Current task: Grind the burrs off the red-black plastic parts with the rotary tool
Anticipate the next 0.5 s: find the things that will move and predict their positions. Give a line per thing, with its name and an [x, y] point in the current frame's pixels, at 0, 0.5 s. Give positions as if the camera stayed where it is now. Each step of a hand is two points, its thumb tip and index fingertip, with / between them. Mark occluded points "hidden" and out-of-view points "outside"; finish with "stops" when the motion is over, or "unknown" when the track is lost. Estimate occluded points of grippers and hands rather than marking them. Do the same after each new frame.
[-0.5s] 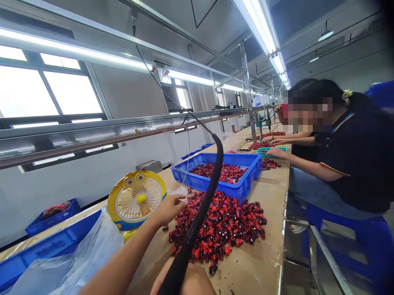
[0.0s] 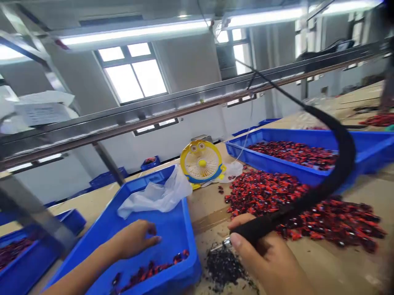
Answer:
black rotary tool: [271, 222] [275, 230]
left hand: [160, 235]/[155, 236] [157, 274]/[158, 266]
right hand: [231, 234]/[228, 231] [236, 241]/[243, 242]

